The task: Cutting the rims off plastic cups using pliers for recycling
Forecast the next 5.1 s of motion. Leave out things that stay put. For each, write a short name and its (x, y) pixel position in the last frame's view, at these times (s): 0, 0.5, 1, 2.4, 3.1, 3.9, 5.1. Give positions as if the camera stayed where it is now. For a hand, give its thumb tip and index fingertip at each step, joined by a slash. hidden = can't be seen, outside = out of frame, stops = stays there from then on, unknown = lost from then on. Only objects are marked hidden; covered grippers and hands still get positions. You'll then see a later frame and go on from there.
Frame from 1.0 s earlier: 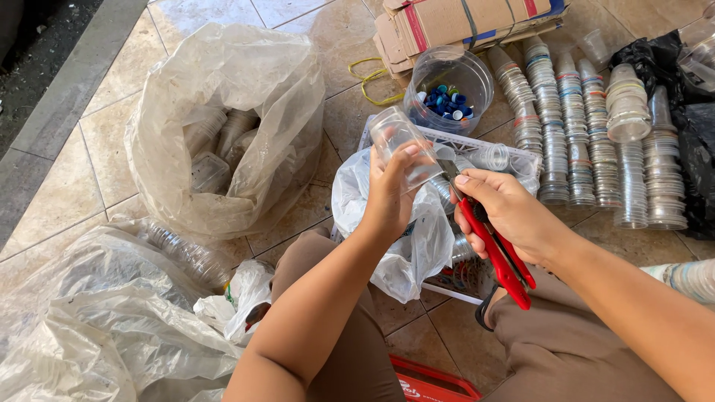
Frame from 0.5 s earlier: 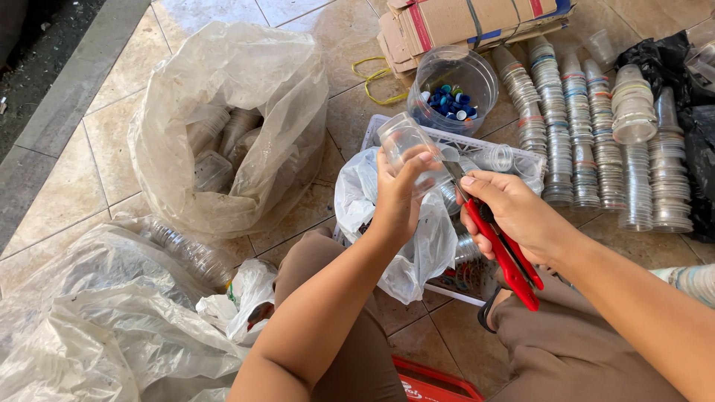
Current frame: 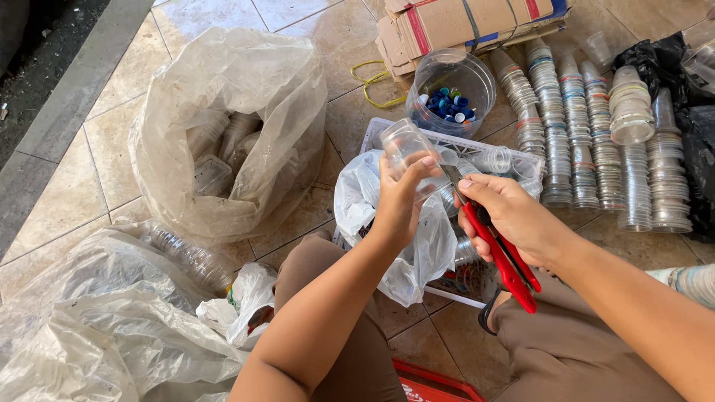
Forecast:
red-handled cutting pliers: (493, 240) (491, 243) (490, 244) (500, 240) (495, 243) (494, 241) (514, 208)
left hand: (430, 158)/(399, 140) (430, 157)/(395, 141) (436, 158)/(400, 145) (420, 148)/(408, 129) (424, 149)/(413, 134) (415, 146)/(421, 131) (407, 141)/(406, 127)
right hand: (465, 185)/(465, 206) (463, 188)/(460, 212) (461, 189)/(459, 213) (468, 180)/(465, 203) (464, 185)/(460, 207) (462, 189)/(462, 213) (480, 175)/(475, 163)

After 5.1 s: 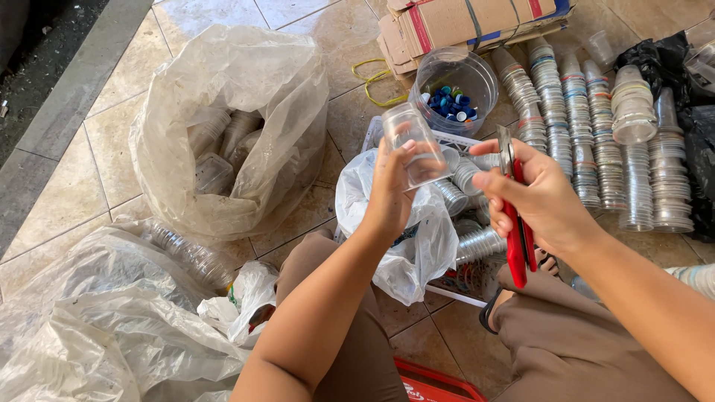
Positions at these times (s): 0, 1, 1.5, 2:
clear plastic cup: (414, 146) (412, 160) (437, 174) (447, 175)
left hand: (407, 140)/(406, 126) (387, 135)/(400, 146) (406, 159)/(424, 160) (408, 158)/(433, 165)
right hand: (481, 175)/(476, 163) (470, 182)/(472, 179) (481, 184)/(481, 164) (481, 188)/(489, 169)

